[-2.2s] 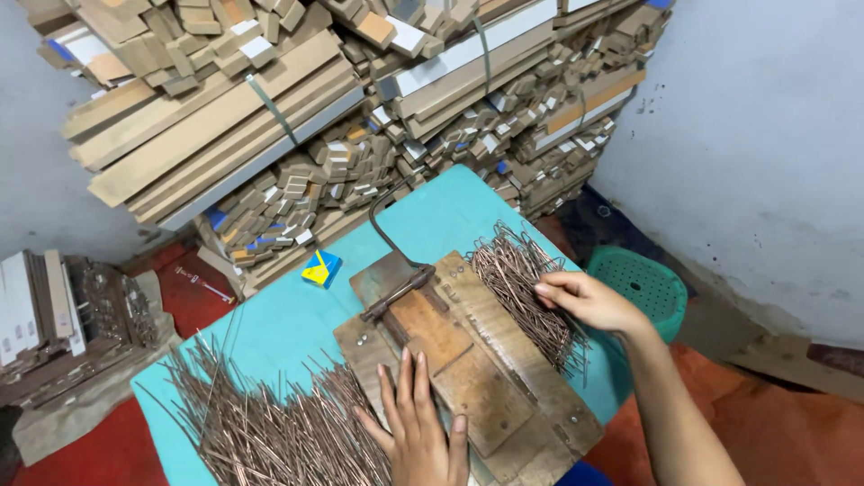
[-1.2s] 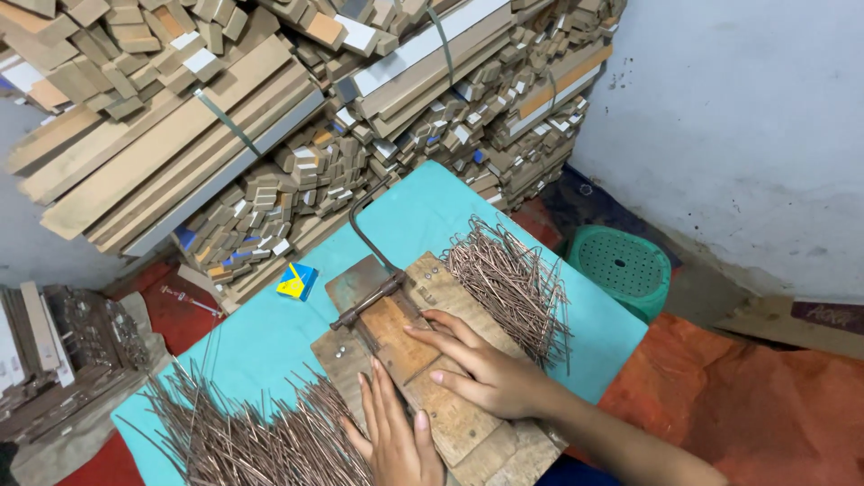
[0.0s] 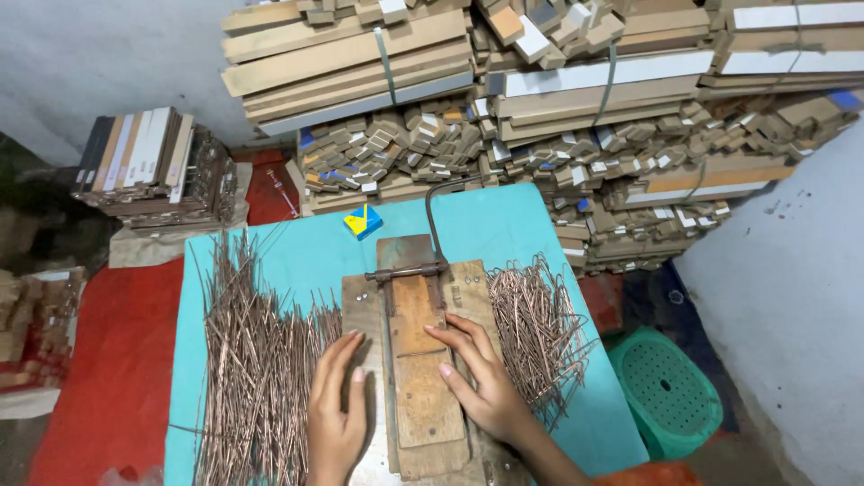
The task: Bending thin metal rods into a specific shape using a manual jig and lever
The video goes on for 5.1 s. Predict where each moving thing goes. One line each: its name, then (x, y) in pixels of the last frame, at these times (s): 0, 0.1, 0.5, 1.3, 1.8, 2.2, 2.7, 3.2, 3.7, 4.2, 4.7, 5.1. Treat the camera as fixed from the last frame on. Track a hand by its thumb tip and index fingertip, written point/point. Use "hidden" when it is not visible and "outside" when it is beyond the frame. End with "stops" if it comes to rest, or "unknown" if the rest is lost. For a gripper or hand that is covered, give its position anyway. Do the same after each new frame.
pair of thin copper rods: hidden hidden hidden (293, 364) (277, 340) (367, 326) (384, 304) (388, 290) (391, 298) (392, 295) (399, 279) (406, 232)
left hand: (359, 372)/(356, 337) (325, 373)/(316, 344) (328, 400)/(306, 372) (297, 389)/(294, 381) (300, 366)/(297, 353) (384, 343)/(383, 334) (401, 319)/(400, 305) (411, 312)/(407, 297) (423, 334)/(417, 316) (420, 329)/(418, 316) (421, 322)/(427, 310) (396, 292)/(401, 259)
right hand: (445, 366)/(430, 330) (447, 367)/(431, 333) (447, 367)/(433, 333) (442, 364)/(428, 330) (446, 354)/(441, 317) (384, 331)/(374, 316) (396, 307)/(391, 296) (403, 292)/(396, 274) (402, 299)/(395, 286) (397, 300)/(399, 284) (404, 288)/(409, 278) (416, 218)/(417, 204)

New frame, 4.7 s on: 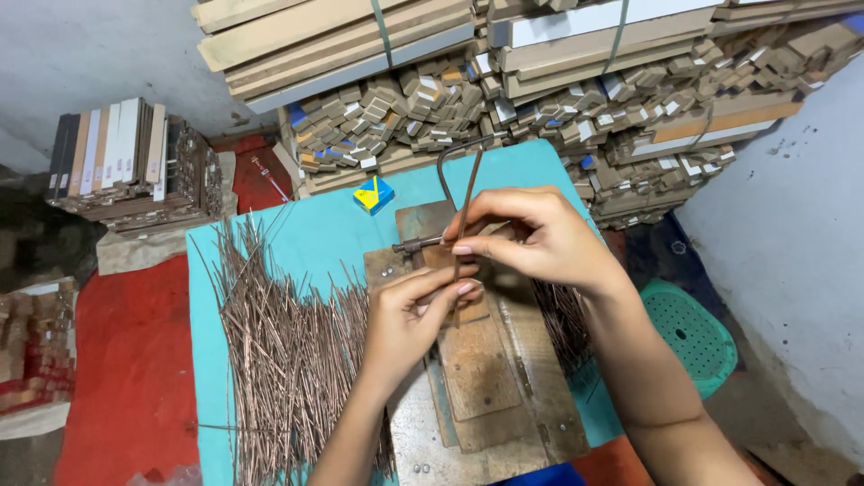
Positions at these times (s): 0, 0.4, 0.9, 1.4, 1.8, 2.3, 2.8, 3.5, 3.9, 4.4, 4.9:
bent metal lever handle of the jig: (440, 166) (440, 166) (440, 166) (440, 166) (440, 166) (441, 163) (430, 120) (501, 78) (556, 302) (552, 392) (547, 201)
pair of thin copper rods: (460, 232) (451, 184) (438, 137) (426, 199) (436, 205) (436, 216) (426, 222) (451, 292) (451, 292) (455, 292) (445, 282)
left hand: (466, 284)/(473, 271) (433, 256)/(434, 220) (396, 284)/(410, 254) (437, 305)/(442, 263) (455, 324)/(460, 269) (456, 329)/(461, 275) (449, 328)/(460, 279) (446, 327)/(408, 261) (439, 328)/(437, 277) (454, 346)/(472, 300) (452, 344)/(464, 297)
right hand: (453, 247)/(457, 235) (448, 172)/(448, 157) (440, 133)/(436, 124) (426, 189)/(424, 185) (438, 213)/(432, 211) (443, 183)/(465, 179) (427, 147)/(432, 158) (462, 133)/(497, 72) (503, 289)/(525, 262) (507, 362)/(522, 354) (496, 194)/(504, 171)

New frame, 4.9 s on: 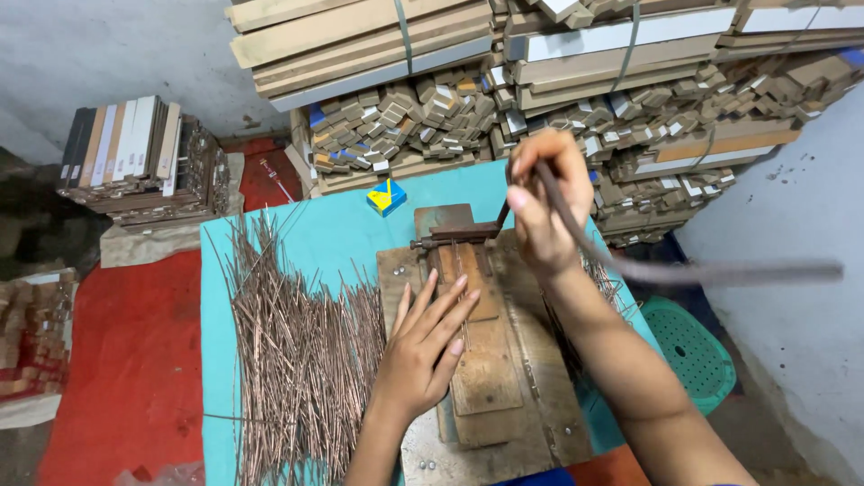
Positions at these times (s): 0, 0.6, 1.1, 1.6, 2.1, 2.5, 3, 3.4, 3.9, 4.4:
bent metal lever handle of the jig: (559, 203) (461, 128) (446, 170) stops
pair of thin copper rods: (458, 277) (452, 264) (453, 264) (449, 300) (465, 235) (574, 273) hidden hidden hidden hidden
left hand: (462, 338)/(475, 294) (458, 336)/(474, 291) (462, 343)/(459, 290) (458, 348)/(415, 307) (455, 350)/(425, 297) (454, 345)/(431, 292) (434, 339)/(413, 294) (353, 357)/(328, 328) (387, 365)/(352, 346) (375, 358)/(365, 352)
right hand: (514, 191)/(521, 171) (458, 141)/(470, 142) (447, 198)/(459, 210) (439, 262)/(455, 274) (468, 178)/(479, 192) (567, 254)/(590, 275) (570, 267)/(581, 272) (527, 301)/(529, 296) (484, 337)/(488, 337) (484, 337)/(487, 337)

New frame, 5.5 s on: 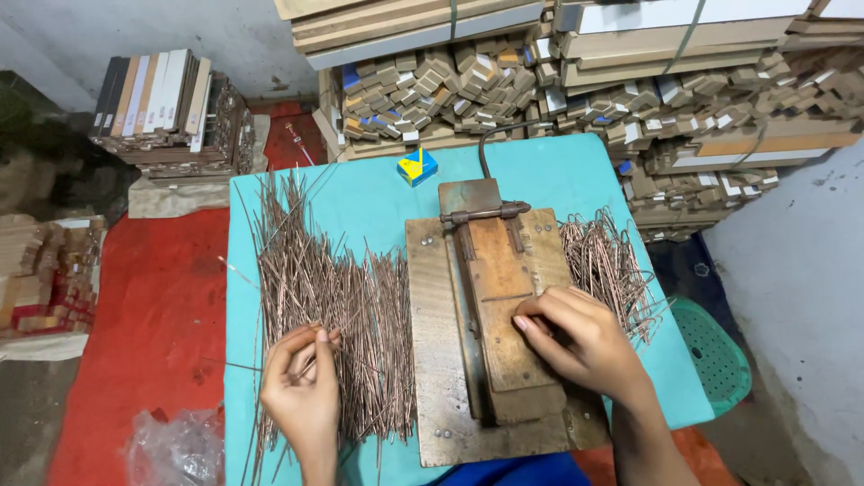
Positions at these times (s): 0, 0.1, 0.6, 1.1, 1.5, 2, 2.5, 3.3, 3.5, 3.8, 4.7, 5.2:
bent metal lever handle of the jig: (482, 146) (482, 146) (482, 146) (482, 146) (482, 146) (482, 146) (482, 146) (482, 146) (482, 146) (482, 146) (554, 30) (631, 294)
pair of thin copper rods: (328, 331) (330, 328) (416, 281) (470, 224) (526, 188) (544, 174) (542, 115) (479, 193) (482, 215) (484, 211) (495, 246) (501, 270)
single thin copper rod: (304, 321) (285, 324) (326, 326) (397, 313) (387, 312) (426, 306) (457, 394) stops
left hand: (323, 338)/(321, 337) (308, 341)/(305, 341) (354, 346)/(352, 343) (419, 323)/(419, 323) (400, 319)/(400, 319) (434, 314)/(435, 309) (450, 325)/(443, 325) (477, 304)/(474, 258) (491, 312)/(497, 262) (499, 315)/(503, 264) (496, 324)/(496, 250) (494, 320)/(468, 243)
right hand: (517, 322)/(524, 323) (516, 322)/(521, 323) (427, 290)/(390, 257) (451, 252)/(448, 243) (511, 202)/(504, 207) (525, 202)/(520, 203) (522, 144)/(520, 142) (474, 180)/(470, 183) (477, 209)/(476, 212) (478, 202)/(469, 201) (510, 59)/(557, 14) (566, 269)/(621, 259)

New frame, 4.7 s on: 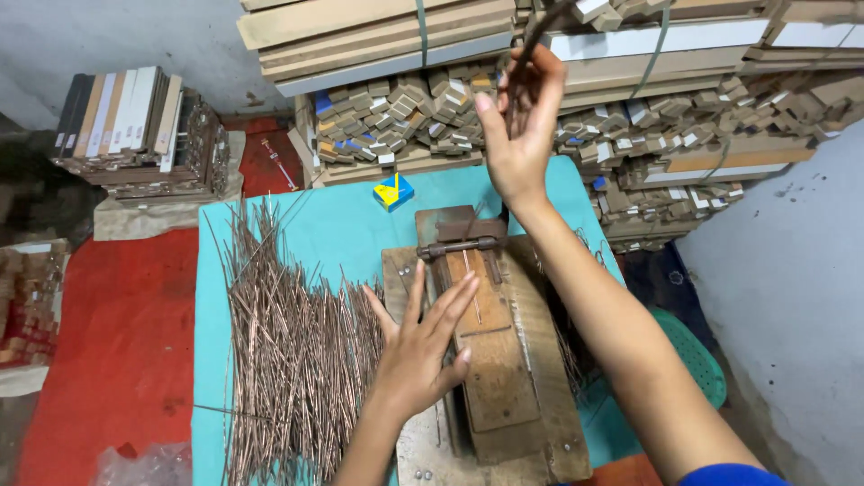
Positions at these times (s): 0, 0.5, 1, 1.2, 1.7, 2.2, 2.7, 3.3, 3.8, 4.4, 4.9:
bent metal lever handle of the jig: (521, 65) (604, 331) (591, 391) (599, 341) (489, 66) (460, 171) stops
pair of thin copper rods: (471, 277) (478, 300) (478, 304) (479, 303) (478, 299) (480, 297) (469, 236) (580, 250) hidden hidden hidden
left hand: (474, 358)/(473, 280) (472, 353)/(444, 273) (471, 346)/(492, 298) (470, 343)/(488, 292) (473, 346)/(490, 296) (476, 345)/(490, 292) (420, 349)/(404, 330) (416, 336)/(372, 295) (356, 358)/(361, 340) (371, 358)/(362, 368) (338, 347)/(340, 345)
right hand: (479, 93)/(523, 51) (539, 308)/(593, 297) (531, 374)/(577, 356) (535, 331)/(578, 309) (474, 109)/(499, 67) (472, 175)/(482, 185) (468, 231)/(494, 254) (572, 234)/(583, 265) (590, 285)/(605, 283) (585, 298)/(591, 295) (582, 305)/(585, 293)

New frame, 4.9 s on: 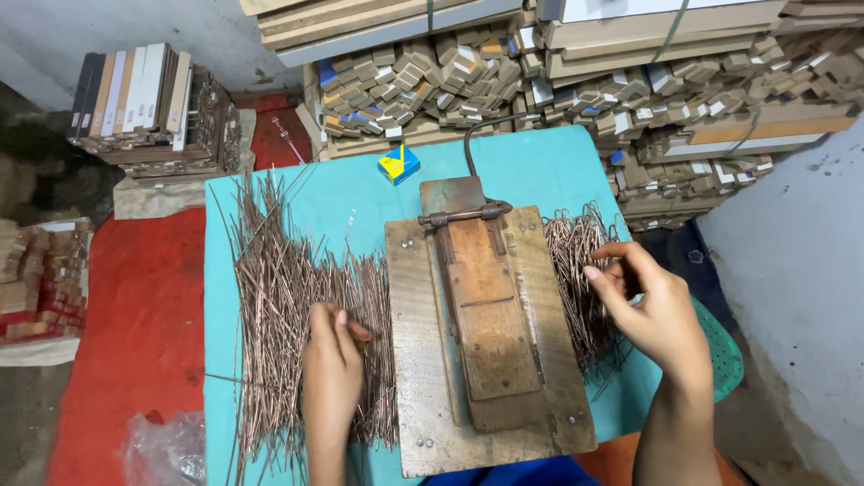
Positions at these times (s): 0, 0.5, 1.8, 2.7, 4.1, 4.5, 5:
bent metal lever handle of the jig: (467, 142) (467, 142) (467, 142) (467, 142) (468, 137) (501, 24) (613, 175)
pair of thin copper rods: (343, 304) (430, 232) (503, 190) (487, 93) (457, 196) (462, 208) (474, 259)
left hand: (342, 319)/(344, 317) (424, 275)/(445, 279) (483, 253)/(486, 236) (450, 250)/(462, 224) (479, 316)/(483, 263) (481, 331)/(476, 256) (476, 321)/(418, 245)
right hand: (591, 276)/(595, 264) (478, 267)/(453, 221) (487, 217)/(493, 217) (477, 116)/(476, 105) (465, 139)/(474, 163) (487, 45)/(493, 49) (563, 208)/(587, 139)

